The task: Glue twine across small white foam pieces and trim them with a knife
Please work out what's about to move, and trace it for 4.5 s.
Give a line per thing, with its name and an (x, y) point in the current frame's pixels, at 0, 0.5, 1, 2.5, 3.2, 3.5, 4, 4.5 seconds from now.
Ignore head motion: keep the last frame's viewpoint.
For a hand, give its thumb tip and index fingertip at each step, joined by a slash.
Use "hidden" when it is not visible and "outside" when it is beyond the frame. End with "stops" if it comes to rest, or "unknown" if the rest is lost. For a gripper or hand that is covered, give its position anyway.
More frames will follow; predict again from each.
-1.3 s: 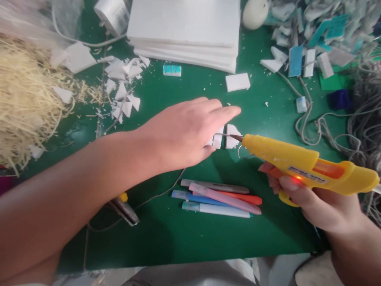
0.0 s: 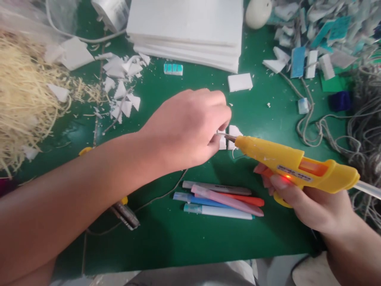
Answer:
yellow hot glue gun: (293, 164) (357, 161) (354, 159) (290, 166) (288, 164) stops
length of grey twine: (221, 134) (214, 135) (206, 136) (222, 135) (223, 134) hidden hidden hidden
left hand: (210, 128)/(216, 134) (243, 159)/(265, 142) (248, 184)/(286, 166) (208, 131)/(206, 136) (211, 127)/(208, 138) stops
right hand: (258, 174)/(255, 176) (315, 169)/(288, 172) (309, 166)/(288, 170) (262, 174)/(261, 184) (262, 171)/(269, 191) (260, 169)/(271, 192) (260, 169)/(268, 192) (260, 170)/(267, 191)

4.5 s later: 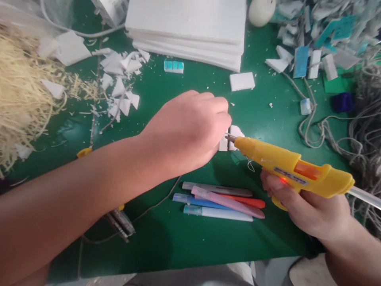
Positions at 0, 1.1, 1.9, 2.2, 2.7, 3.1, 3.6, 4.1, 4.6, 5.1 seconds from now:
yellow hot glue gun: (290, 165) (289, 164) (291, 165) (288, 166) (288, 165) (308, 170) (315, 173) (296, 169) (289, 170) (287, 170)
length of grey twine: hidden (223, 138) hidden hidden hidden (223, 137) (219, 137) (211, 138) (199, 141) (197, 143)
left hand: (211, 128)/(208, 140) (213, 136)/(224, 128) (218, 139)/(234, 123) (218, 140)/(234, 124) (217, 139)/(231, 126) (210, 144)/(225, 127) (199, 147)/(215, 125) (190, 147)/(194, 135) (170, 146)/(173, 133) (164, 147)/(159, 147)
right hand: (262, 172)/(269, 193) (260, 172)/(265, 192) (261, 172)/(265, 192) (257, 174)/(261, 190) (258, 176)/(254, 186) (271, 181)/(260, 177) (275, 186)/(258, 177) (258, 183)/(249, 179) (251, 180)/(248, 185) (254, 182)/(251, 190)

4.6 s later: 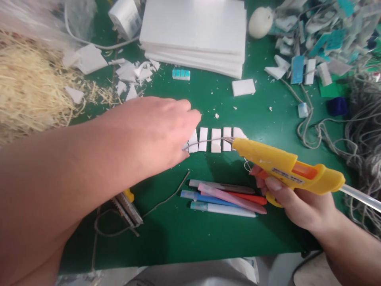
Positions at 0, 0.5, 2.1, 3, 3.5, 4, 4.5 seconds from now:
yellow hot glue gun: (287, 166) (285, 166) (284, 179) (278, 194) (279, 195) (275, 188) (276, 187)
length of grey twine: (204, 141) (202, 144) (233, 139) hidden hidden hidden (223, 143)
left hand: (177, 146)/(180, 135) (172, 147)/(167, 147) (238, 107)/(253, 102) (233, 144)/(239, 144) (239, 143)/(245, 144) (263, 115)/(263, 115) (202, 153)/(220, 126)
right hand: (253, 177)/(251, 181) (256, 178)/(253, 186) (260, 188)/(275, 200) (265, 198)/(277, 209) (263, 200)/(274, 210) (264, 195)/(279, 209) (262, 193)/(278, 207)

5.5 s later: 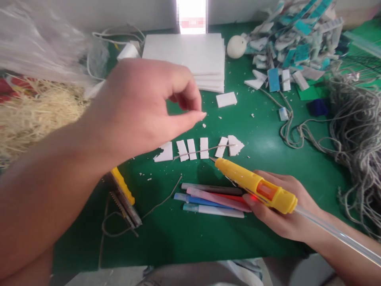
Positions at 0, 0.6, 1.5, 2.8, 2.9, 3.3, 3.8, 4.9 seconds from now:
yellow hot glue gun: (256, 184) (252, 193) (251, 188) (255, 182) (256, 182) (256, 180) (255, 176) (258, 175)
length of grey twine: (201, 151) (224, 147) (203, 153) (205, 156) (205, 155) (208, 150) stops
small white foam strip: (204, 148) (204, 148) (204, 148) (203, 154) stops
left hand: (195, 105)/(190, 110) (210, 151)/(242, 128) (194, 151)/(212, 123) (196, 149)/(194, 159) (197, 148)/(195, 158) (196, 147)/(196, 155) (193, 147)/(194, 153) (192, 146)/(192, 156)
right hand: (246, 190)/(256, 203) (248, 197)/(253, 209) (246, 193)/(252, 204) (242, 187)/(250, 201) (242, 187)/(251, 201) (240, 187)/(250, 199) (236, 179)/(251, 198) (237, 183)/(249, 202)

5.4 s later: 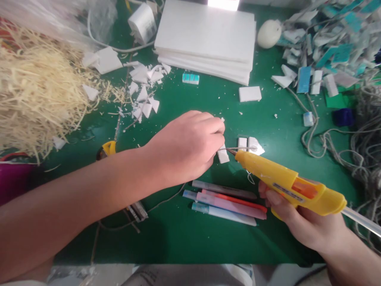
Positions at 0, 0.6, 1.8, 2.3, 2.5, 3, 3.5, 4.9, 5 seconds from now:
yellow hot glue gun: (289, 185) (291, 184) (284, 182) (286, 181) (285, 181) (285, 181) (284, 181) (329, 187) (331, 187)
left hand: (209, 145)/(206, 154) (206, 146)/(212, 148) (216, 151)/(231, 135) (219, 154)/(227, 141) (215, 145)/(224, 140) (218, 142)/(229, 134) (216, 146)/(231, 135) (219, 154)/(237, 133) (218, 154)/(237, 133)
right hand: (262, 190)/(269, 210) (262, 188)/(273, 209) (262, 187)/(276, 207) (262, 186)/(277, 211) (262, 187)/(276, 212) (265, 186)/(282, 209) (263, 186)/(278, 209) (282, 188)/(283, 200) (285, 187)/(284, 201)

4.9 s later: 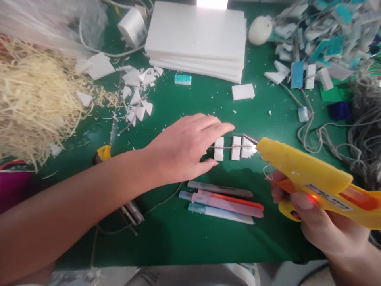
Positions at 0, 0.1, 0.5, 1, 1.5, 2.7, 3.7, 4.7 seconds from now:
yellow hot glue gun: (321, 183) (323, 183) (314, 183) (309, 181) (305, 178) (277, 219) (274, 201) (276, 193)
length of grey twine: (217, 148) (217, 148) (226, 148) (214, 144) (211, 143) hidden (214, 151) (214, 151)
left hand: (214, 154)/(231, 132) (213, 153)/(231, 132) (218, 151)/(236, 133) (205, 141)/(203, 146) (200, 149)/(207, 130) (244, 150)/(256, 158) (197, 135)/(199, 122) (196, 153)/(202, 131)
right hand: (276, 185)/(277, 198) (278, 184)/(278, 199) (271, 186)/(268, 193) (277, 189)/(265, 184) (269, 184)/(267, 188) (258, 216)/(253, 207) (263, 204)/(260, 204) (261, 194)/(272, 207)

